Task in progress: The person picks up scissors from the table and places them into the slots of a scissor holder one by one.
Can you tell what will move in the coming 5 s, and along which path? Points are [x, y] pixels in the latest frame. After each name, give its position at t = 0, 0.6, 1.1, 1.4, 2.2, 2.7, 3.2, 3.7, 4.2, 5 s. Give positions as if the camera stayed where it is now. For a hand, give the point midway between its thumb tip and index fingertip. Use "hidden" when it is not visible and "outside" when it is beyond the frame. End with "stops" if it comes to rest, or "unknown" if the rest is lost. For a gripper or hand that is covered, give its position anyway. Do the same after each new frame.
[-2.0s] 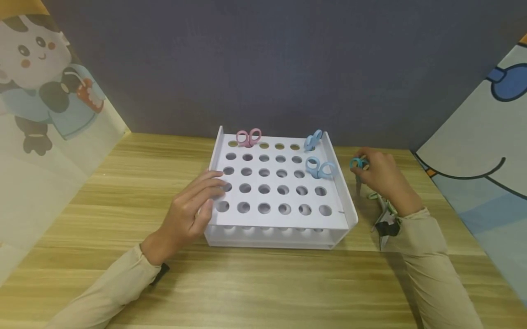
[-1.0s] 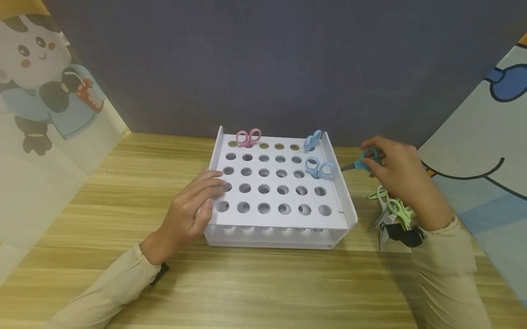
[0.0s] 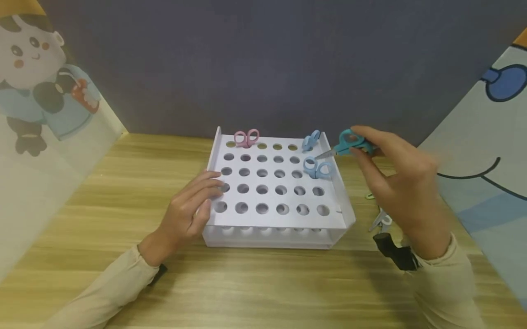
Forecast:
small teal-handled scissors: [341, 148] [291, 155] [246, 150] [240, 153] [244, 167] stops
right hand: [358, 140] [298, 146] [247, 136] [239, 141] [247, 163] [277, 160] [317, 165] [350, 171] [377, 189] [395, 203]

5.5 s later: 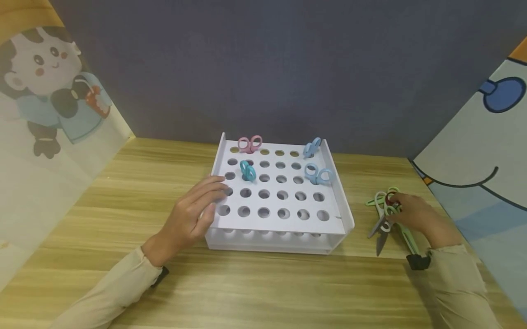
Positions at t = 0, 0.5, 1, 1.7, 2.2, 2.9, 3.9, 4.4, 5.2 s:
all-green plastic scissors: [404, 229] [401, 225] [398, 216] [388, 199] [376, 187] [371, 169] [314, 150] [289, 159] [279, 174]
right hand: [394, 211] [394, 209] [397, 203] [400, 187] [392, 178] [394, 160] [337, 141] [306, 152] [292, 172]

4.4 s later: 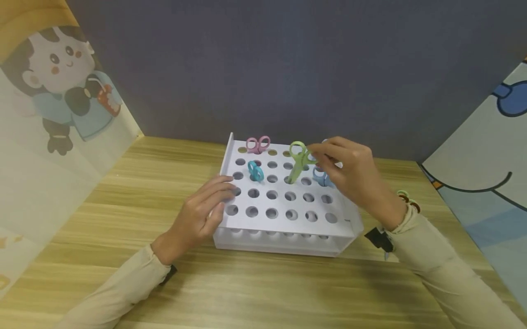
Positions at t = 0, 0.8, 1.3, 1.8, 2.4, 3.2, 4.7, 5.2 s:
all-green plastic scissors: [300, 161] [288, 175] stops
red-handled scissors: [408, 203] [408, 203] [408, 203] [408, 203] [408, 203] [408, 203] [402, 214] [405, 213]
right hand: [316, 153] [300, 174] [319, 176] [340, 181] [374, 178] [403, 180] [409, 201] [405, 196]

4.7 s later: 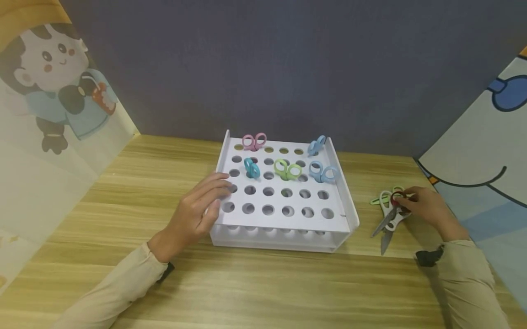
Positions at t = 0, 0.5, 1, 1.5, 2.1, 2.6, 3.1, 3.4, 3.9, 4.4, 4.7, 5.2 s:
red-handled scissors: [395, 208] [397, 206] [396, 193] [393, 186] [398, 178] [407, 172] [419, 174] [375, 186] [338, 197] stops
right hand: [405, 197] [401, 191] [403, 176] [401, 170] [410, 160] [426, 154] [445, 167] [397, 174] [341, 191] [343, 191] [346, 189] [386, 166]

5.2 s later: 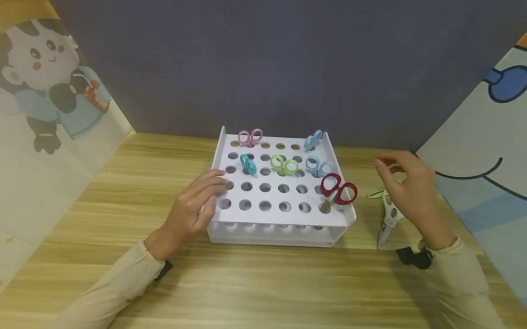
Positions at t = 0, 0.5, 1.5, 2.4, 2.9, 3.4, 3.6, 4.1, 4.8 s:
large white-handled scissors: [390, 218] [390, 218] [391, 216] [392, 216] [394, 204] [393, 196] [391, 193] [392, 177] [395, 157]
right hand: [382, 160] [402, 170] [401, 195] [401, 195] [405, 180] [406, 171] [406, 168] [408, 159] [427, 135]

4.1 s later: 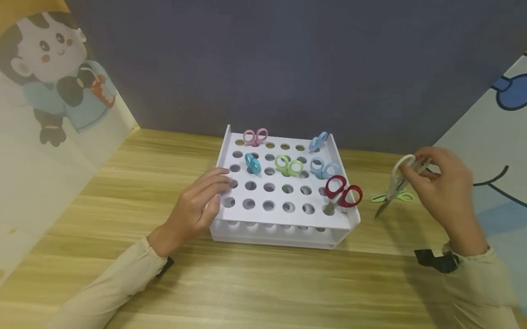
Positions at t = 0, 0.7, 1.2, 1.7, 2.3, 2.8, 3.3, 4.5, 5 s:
large white-handled scissors: [400, 181] [405, 160] [383, 158] [355, 156] [304, 182] [300, 184] [294, 187] stops
right hand: [414, 163] [435, 140] unknown

